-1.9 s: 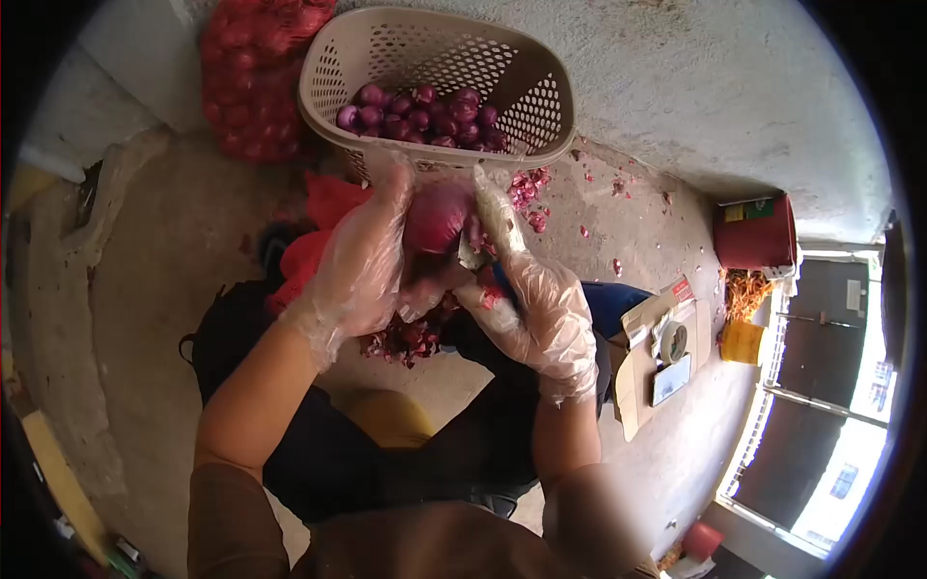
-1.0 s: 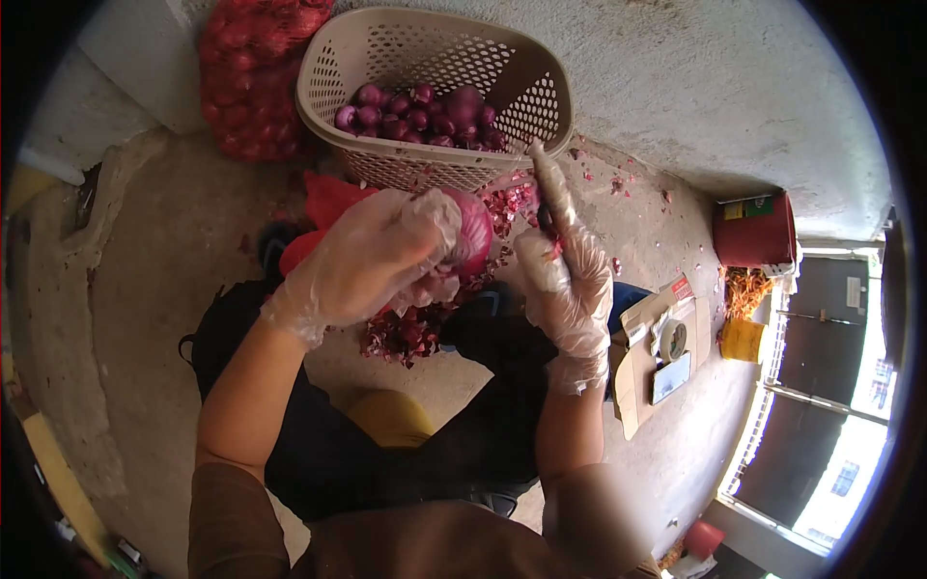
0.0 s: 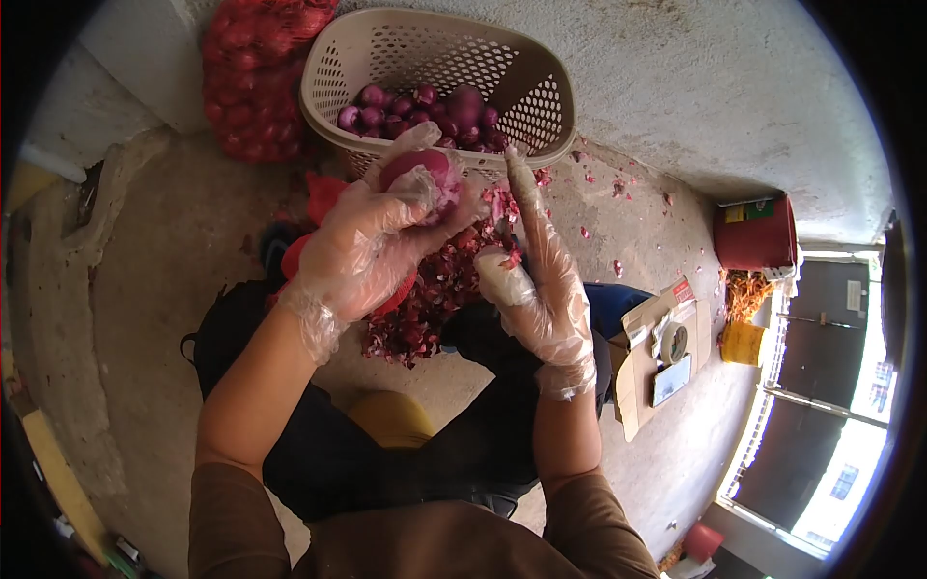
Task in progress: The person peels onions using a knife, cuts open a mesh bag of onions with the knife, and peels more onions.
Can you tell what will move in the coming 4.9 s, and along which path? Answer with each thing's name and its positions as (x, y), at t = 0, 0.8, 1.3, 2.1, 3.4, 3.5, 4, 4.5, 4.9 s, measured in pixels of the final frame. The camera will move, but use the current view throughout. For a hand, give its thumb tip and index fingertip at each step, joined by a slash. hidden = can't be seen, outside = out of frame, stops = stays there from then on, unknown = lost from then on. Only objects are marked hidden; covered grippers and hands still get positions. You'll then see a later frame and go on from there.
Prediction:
peeled purple onion: (422, 182) (457, 188) (454, 183) (455, 184) (460, 191) (451, 189) (446, 202) (445, 205) (423, 180)
small blue-handled knife: (520, 243) (493, 262) (507, 253) (512, 242) (534, 245) (531, 245) (510, 257) (563, 216) (501, 265)
left hand: (420, 197)/(437, 134) (420, 208)/(429, 120) (444, 223)/(432, 133) (475, 229)/(425, 139) (403, 174)/(450, 126) (408, 175)/(454, 136) (393, 155)/(471, 178) (416, 157)/(469, 176) (413, 142)/(409, 136)
right hand: (478, 261)/(517, 165) (454, 280)/(519, 158) (477, 264)/(514, 165) (484, 252)/(514, 174) (500, 266)/(535, 167) (500, 268)/(532, 167) (475, 272)/(523, 155) (535, 227)/(574, 156) (479, 276)/(495, 215)

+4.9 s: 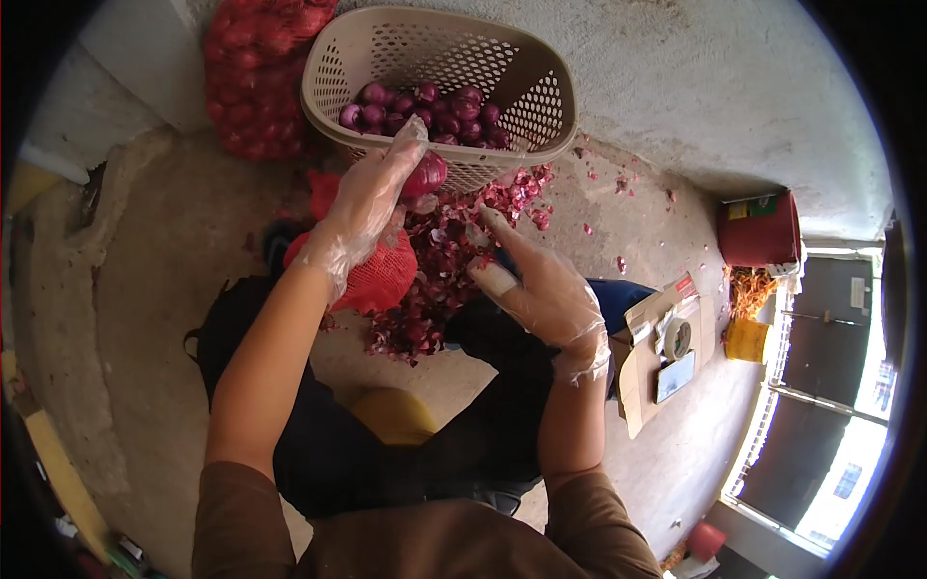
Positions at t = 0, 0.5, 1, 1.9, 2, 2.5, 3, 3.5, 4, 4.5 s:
small blue-handled knife: (501, 259) (479, 246) (409, 248) (416, 237) (414, 238) (389, 312) (368, 401) (355, 433) (343, 434) (418, 267)
nearly empty red mesh bag: (365, 263) (365, 263) (365, 263) (359, 245) (356, 250) (360, 287) (372, 315) (405, 323) (378, 321) (369, 284)
left hand: (413, 137)/(409, 132) (430, 100)/(424, 105) (336, 257)/(337, 272) (360, 323)/(370, 335) (376, 333)/(372, 322) (388, 267)/(374, 243) (398, 299)/(385, 279) (400, 312)/(389, 295) (402, 314)/(393, 300) (415, 248)/(410, 241)
right hand: (479, 270)/(495, 210) (467, 262)/(475, 214) (387, 278)/(424, 195) (413, 260)/(425, 196) (409, 255)/(413, 187) (394, 339)/(348, 248) (358, 410)/(300, 327) (349, 444)/(283, 385) (335, 451)/(276, 386) (411, 286)/(404, 224)

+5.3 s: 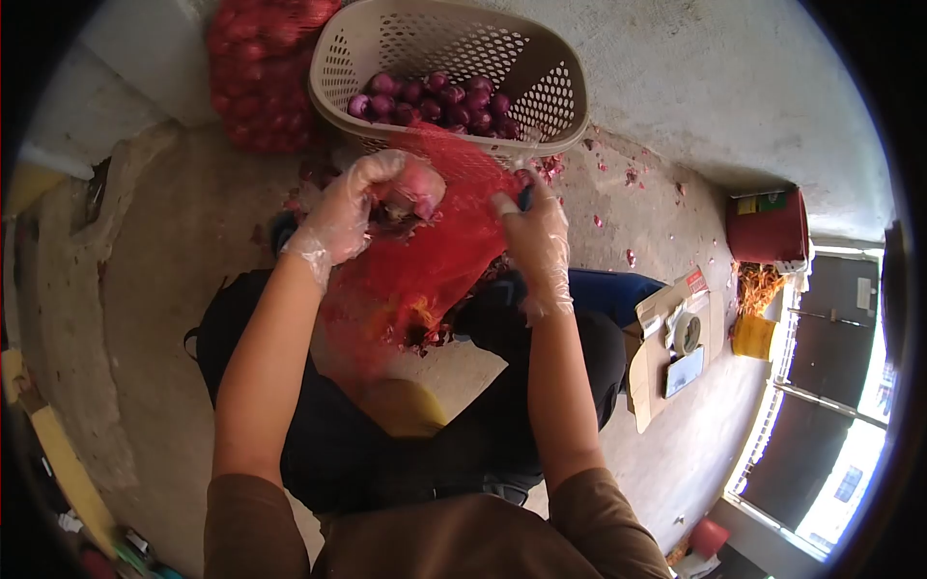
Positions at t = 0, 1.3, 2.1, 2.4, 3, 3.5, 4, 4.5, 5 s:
large pinkish-red onion: (414, 190) (457, 192) (410, 172) (412, 175) (404, 171) (401, 176) (406, 179) (413, 184) (430, 180)
small blue-handled knife: (523, 198) (505, 187) (487, 220) (444, 224) (569, 220) (680, 224) hidden hidden hidden
nearly empty red mesh bag: (420, 253) (413, 263) (413, 263) (396, 264) (395, 264) (538, 220) (661, 178) (580, 163) (587, 149)
left hand: (389, 153)/(419, 167) (451, 215)/(458, 174) (404, 158)/(409, 142) (410, 160)/(409, 150) (403, 154)/(405, 139) (407, 166)/(407, 145) (414, 169)/(413, 151) (422, 167)/(424, 156) (405, 156)/(437, 137)
right hand: (498, 194)/(526, 168) (477, 192)/(476, 194) (456, 231)/(507, 186) (424, 237)/(451, 201) (414, 229)/(465, 181) (654, 221)/(659, 196) (726, 185)/(734, 183) (609, 155)/(631, 149) (534, 161)/(528, 137)

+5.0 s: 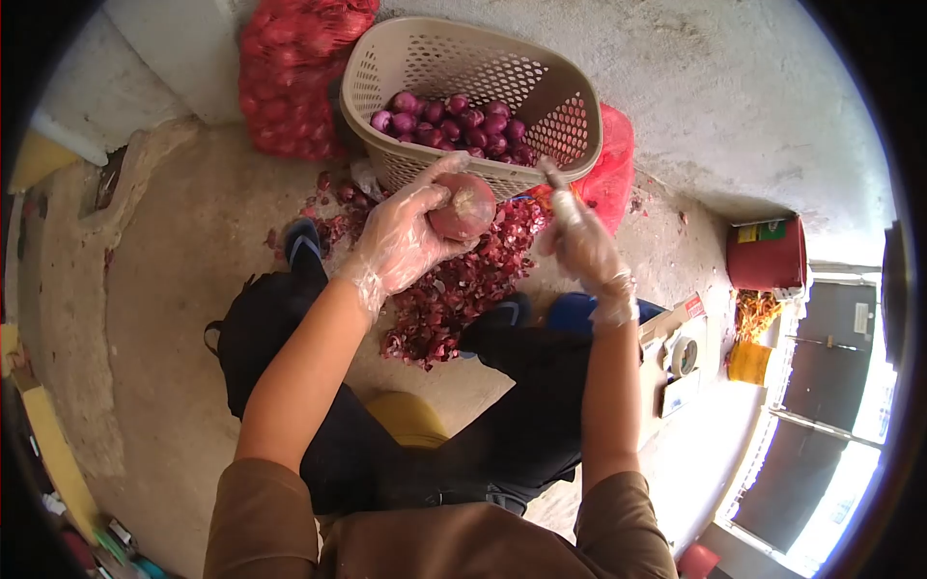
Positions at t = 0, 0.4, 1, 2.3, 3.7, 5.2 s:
large pinkish-red onion: (462, 207) (467, 234) (459, 248) (462, 208) (456, 241) (442, 251)
small blue-handled knife: hidden (486, 235) (480, 234) (521, 217) (508, 249) (469, 252)
left hand: (442, 184)/(470, 168) (448, 192)/(482, 196) (433, 186)/(464, 197) (448, 191)/(472, 177) (456, 201)/(484, 198) (437, 186)/(460, 201)
right hand: (555, 196)/(549, 171) (484, 252)/(497, 194) (478, 259)/(479, 200) (513, 227)/(503, 199) (495, 260)/(528, 203) (463, 271)/(465, 208)

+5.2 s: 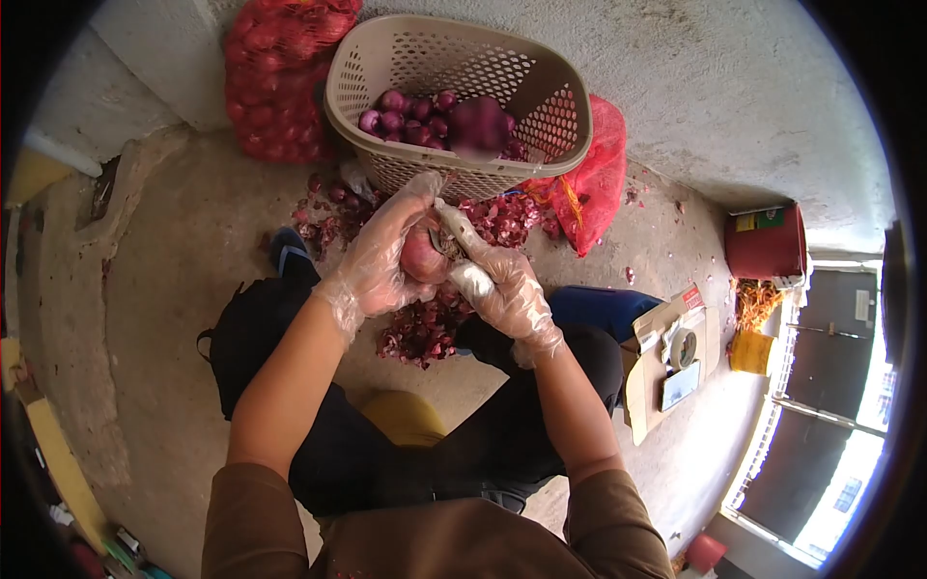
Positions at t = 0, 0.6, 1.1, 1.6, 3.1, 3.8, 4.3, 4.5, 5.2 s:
large pinkish-red onion: (427, 252) (436, 241) (443, 245) (431, 248) (433, 240) (448, 230) (455, 244) (447, 229) (444, 234)
small blue-handled knife: (455, 252) (467, 246) (473, 245) (463, 245) (536, 211) (497, 245) (490, 256) (512, 246) hidden
left hand: (419, 187)/(444, 200) (424, 184)/(449, 192) (418, 181)/(440, 170) (426, 184)/(457, 189) (412, 187)/(445, 190) (443, 211)/(462, 195) (459, 225)/(468, 210) (438, 212)/(459, 193) (446, 195)/(462, 187)
right hand: (449, 272)/(449, 208) (459, 270)/(459, 209) (462, 265)/(459, 217) (460, 270)/(453, 219) (533, 225)/(520, 177) (486, 262)/(506, 203) (480, 272)/(500, 214) (500, 253)/(524, 210) (508, 274)/(477, 232)

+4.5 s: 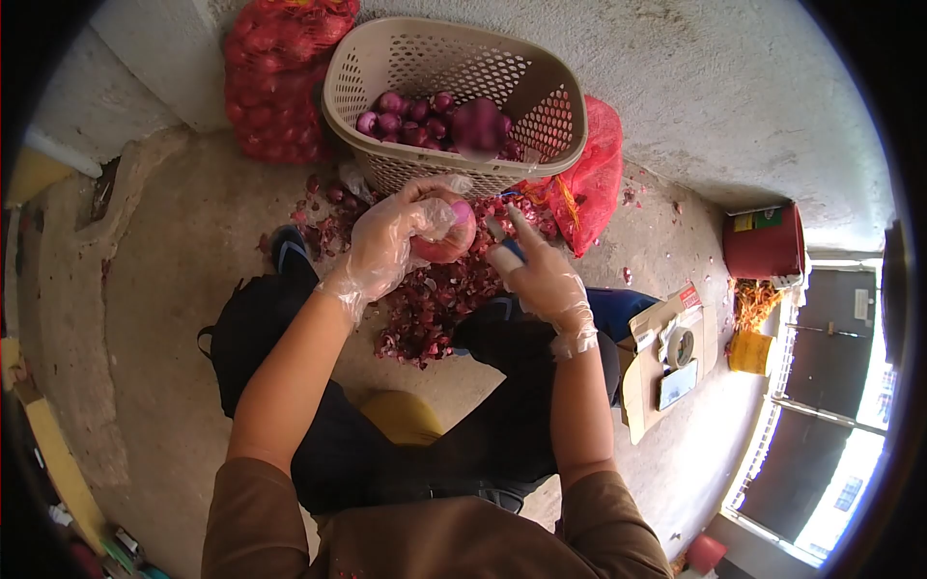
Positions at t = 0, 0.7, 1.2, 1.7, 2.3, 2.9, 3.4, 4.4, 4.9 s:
left hand: (434, 210)/(455, 192) (441, 193)/(457, 186) (429, 194)/(462, 188) (414, 186)/(457, 186) (439, 207)/(465, 195) (436, 202)/(464, 195) (411, 183)/(464, 192) (429, 205)/(456, 177) (440, 195)/(457, 172)
right hand: (496, 252)/(520, 209) (502, 270)/(472, 230) (492, 279)/(465, 238) (501, 270)/(474, 224) (505, 269)/(474, 224) (502, 274)/(475, 229) (498, 274)/(479, 220) (483, 265)/(490, 199) (483, 261)/(494, 188)

